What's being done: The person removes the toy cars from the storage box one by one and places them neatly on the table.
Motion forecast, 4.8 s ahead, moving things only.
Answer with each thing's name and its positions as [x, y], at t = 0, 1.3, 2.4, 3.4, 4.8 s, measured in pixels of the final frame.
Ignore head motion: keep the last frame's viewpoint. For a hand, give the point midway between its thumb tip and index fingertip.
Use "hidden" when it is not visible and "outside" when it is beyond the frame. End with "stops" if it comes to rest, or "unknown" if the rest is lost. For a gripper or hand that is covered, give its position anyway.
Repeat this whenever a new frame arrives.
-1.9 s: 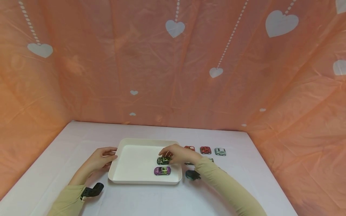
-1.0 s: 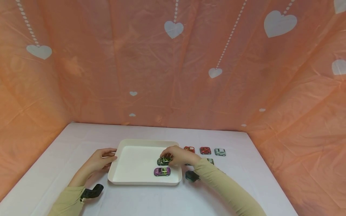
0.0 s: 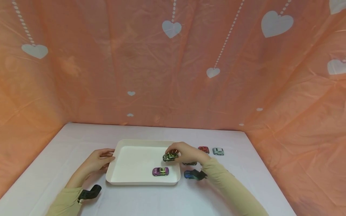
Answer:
black and green toy car: [170, 157] [216, 159] [223, 162] [223, 162] hidden
right hand: [167, 158] [213, 161] [223, 162] [222, 162] [185, 155]

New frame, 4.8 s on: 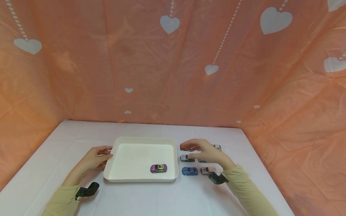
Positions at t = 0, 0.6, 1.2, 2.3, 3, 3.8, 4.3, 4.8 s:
purple toy car: [158, 168] [158, 168] [158, 168] [158, 169] [158, 169] [177, 161] [203, 161] [219, 163]
right hand: [183, 152] [163, 154] [155, 161] [156, 170] [157, 169] [173, 162] [199, 163] [215, 165]

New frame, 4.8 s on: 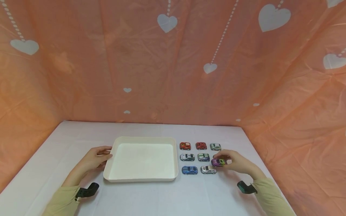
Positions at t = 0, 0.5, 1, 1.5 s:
purple toy car: [219, 162] [225, 167] [225, 170] [225, 170]
right hand: [215, 164] [222, 168] stops

